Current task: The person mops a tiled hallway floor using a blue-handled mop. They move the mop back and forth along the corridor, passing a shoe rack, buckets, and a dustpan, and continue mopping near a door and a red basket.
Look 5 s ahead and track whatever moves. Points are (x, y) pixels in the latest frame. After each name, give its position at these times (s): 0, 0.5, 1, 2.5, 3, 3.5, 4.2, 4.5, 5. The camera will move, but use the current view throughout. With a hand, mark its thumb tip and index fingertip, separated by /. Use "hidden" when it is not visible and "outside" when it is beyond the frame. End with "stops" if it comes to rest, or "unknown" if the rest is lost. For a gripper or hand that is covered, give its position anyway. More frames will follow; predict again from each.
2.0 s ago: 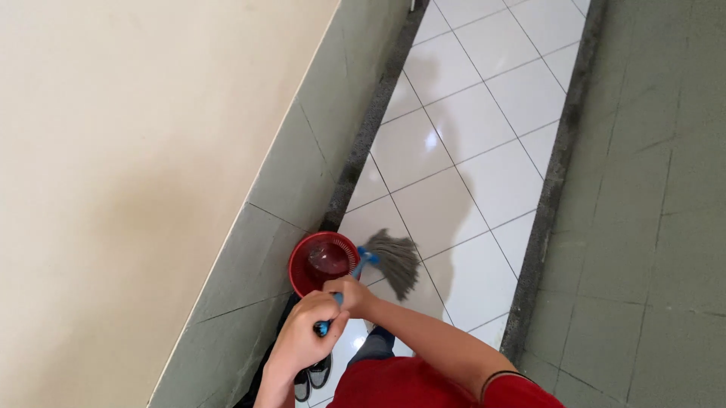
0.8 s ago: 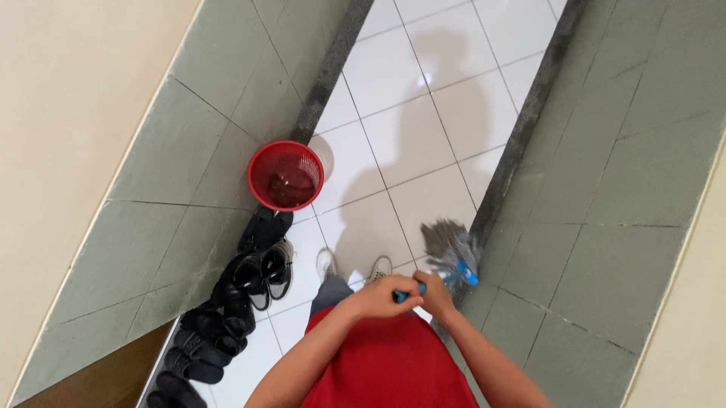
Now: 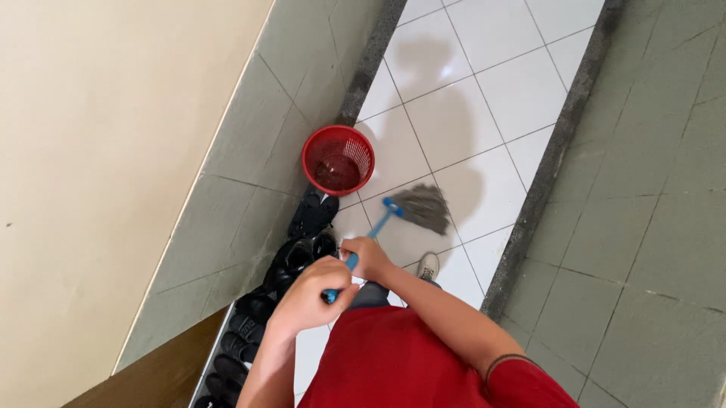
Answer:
blue-handled string mop: (392, 209) (431, 256) (541, 352) (458, 381) outside (371, 403) outside outside outside
left hand: (358, 287)/(342, 299) (403, 341)/(385, 352) (499, 397)/(487, 395) outside outside outside outside outside outside
right hand: (339, 263)/(345, 257) (377, 299)/(380, 303) (462, 353)/(463, 346) (400, 390)/(407, 391) outside outside outside outside outside

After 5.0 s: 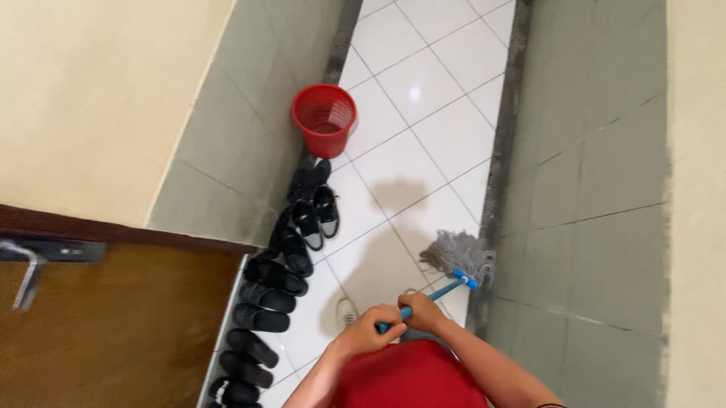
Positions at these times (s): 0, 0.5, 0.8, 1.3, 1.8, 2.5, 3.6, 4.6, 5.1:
blue-handled string mop: (463, 279) (320, 262) (333, 279) (479, 344) (461, 352) (273, 326) outside outside outside
left hand: (405, 325)/(391, 336) (273, 342)/(254, 355) (302, 343)/(281, 353) (420, 368)/(414, 377) (399, 402)/outside outside outside outside outside
right hand: (403, 314)/(404, 313) (287, 319)/(285, 320) (303, 324)/(308, 324) (414, 350)/(421, 355) (398, 370)/(398, 369) (252, 372)/(253, 373) outside outside outside

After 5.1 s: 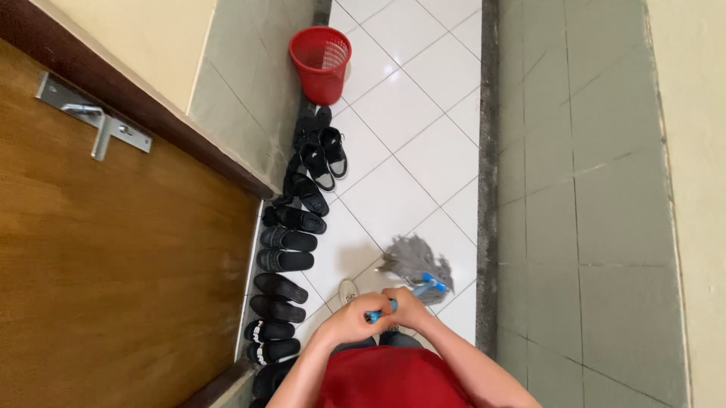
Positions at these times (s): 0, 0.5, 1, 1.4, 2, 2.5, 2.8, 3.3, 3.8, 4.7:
blue-handled string mop: (431, 283) (470, 319) (330, 301) (287, 321) (454, 357) (483, 386) (396, 384) (290, 391) outside outside
left hand: (388, 318)/(388, 318) (420, 349)/(409, 357) (253, 370)/(239, 387) (237, 395)/outside (397, 397)/(391, 404) outside outside outside outside outside
right hand: (381, 318)/(388, 311) (413, 337)/(418, 339) (287, 349)/(285, 345) (251, 371)/(260, 370) (393, 373)/(386, 367) (407, 396)/(408, 394) (327, 405)/(327, 406) outside outside outside

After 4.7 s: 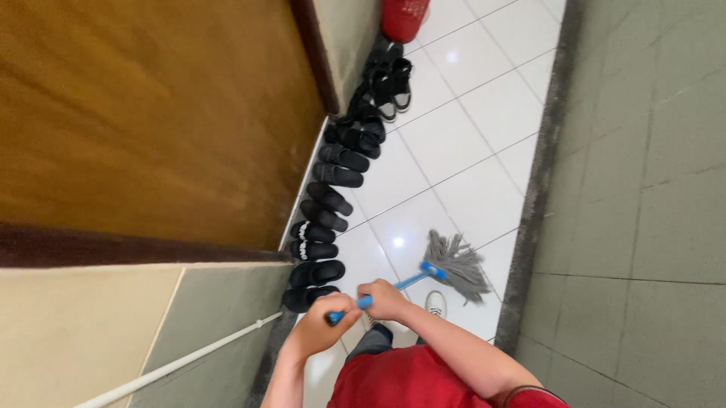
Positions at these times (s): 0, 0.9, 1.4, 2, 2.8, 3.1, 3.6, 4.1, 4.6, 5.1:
blue-handled string mop: (431, 271) (489, 333) (550, 394) (358, 351) outside outside outside outside outside outside
left hand: (360, 310)/(347, 323) (449, 381)/(438, 386) (486, 399)/outside outside outside outside outside outside outside outside
right hand: (365, 305)/(363, 304) (425, 360)/(432, 359) (470, 377)/(475, 383) (311, 390)/(313, 385) outside outside outside outside outside outside

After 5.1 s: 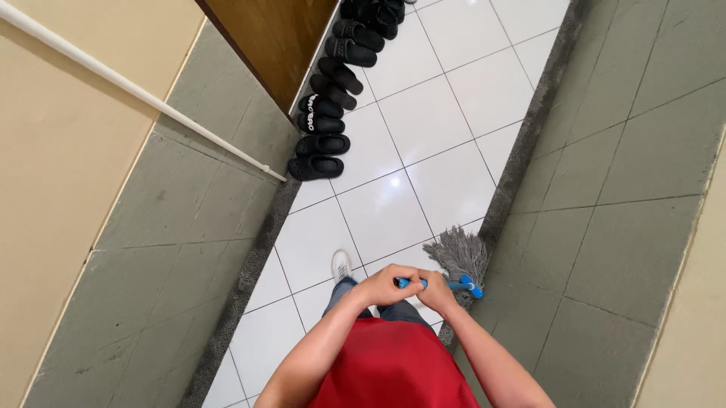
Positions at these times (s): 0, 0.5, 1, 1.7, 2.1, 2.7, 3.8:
blue-handled string mop: (467, 286) (385, 265) (236, 243) (424, 341) (421, 357) (228, 287) outside
left hand: (422, 288)/(414, 291) (288, 293)/(274, 304) (182, 305)/(165, 319) (346, 360)/(334, 361) (331, 348)/(322, 351) (112, 378)/(101, 392) outside
right hand: (413, 284)/(409, 282) (320, 284)/(319, 284) (209, 292)/(217, 287) (356, 340)/(351, 337) (351, 338)/(346, 333) (171, 338)/(173, 337) outside

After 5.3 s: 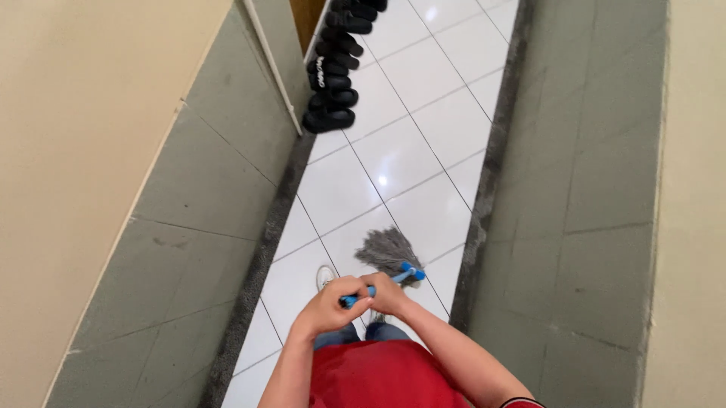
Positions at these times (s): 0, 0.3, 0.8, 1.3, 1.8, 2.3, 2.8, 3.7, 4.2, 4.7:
blue-handled string mop: (411, 272) (465, 321) (345, 301) (220, 281) (370, 340) (453, 401) (276, 346) outside outside outside
left hand: (368, 298)/(360, 305) (412, 323)/(406, 326) (249, 355)/(239, 370) (171, 376)/(163, 392) (299, 393)/(297, 397) outside outside outside outside outside
right hand: (362, 297)/(362, 298) (406, 316)/(402, 315) (289, 331)/(287, 328) (202, 340)/(203, 341) (316, 365)/(317, 366) (380, 395)/(382, 397) (229, 384)/(227, 381) outside/(290, 401) outside outside

